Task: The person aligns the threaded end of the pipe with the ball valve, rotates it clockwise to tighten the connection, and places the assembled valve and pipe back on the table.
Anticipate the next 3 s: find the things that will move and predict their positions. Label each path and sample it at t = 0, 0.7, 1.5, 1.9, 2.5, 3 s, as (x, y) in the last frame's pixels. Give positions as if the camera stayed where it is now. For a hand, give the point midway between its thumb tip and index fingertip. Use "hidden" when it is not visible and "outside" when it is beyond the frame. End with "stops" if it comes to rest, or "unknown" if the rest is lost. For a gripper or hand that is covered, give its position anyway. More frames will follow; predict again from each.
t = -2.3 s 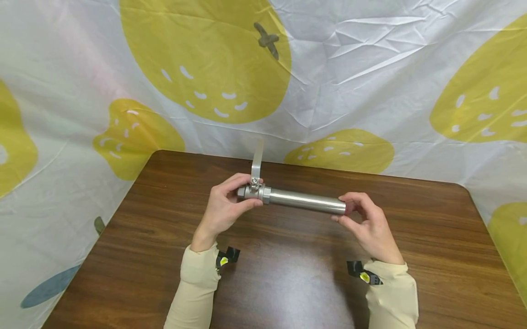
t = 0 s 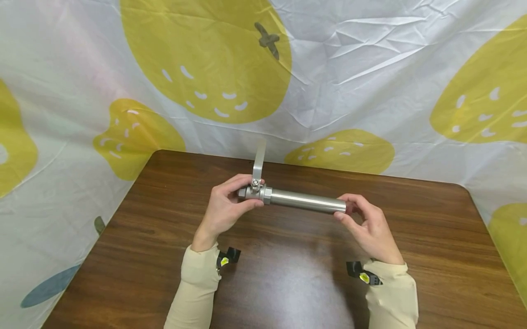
steel pipe with ball valve: (291, 198) (289, 198) (295, 207) (296, 209) (297, 215) hidden
left hand: (264, 192) (264, 192) (270, 204) (271, 204) (274, 210) unknown
right hand: (335, 207) (331, 207) (331, 208) (331, 211) (330, 217) unknown

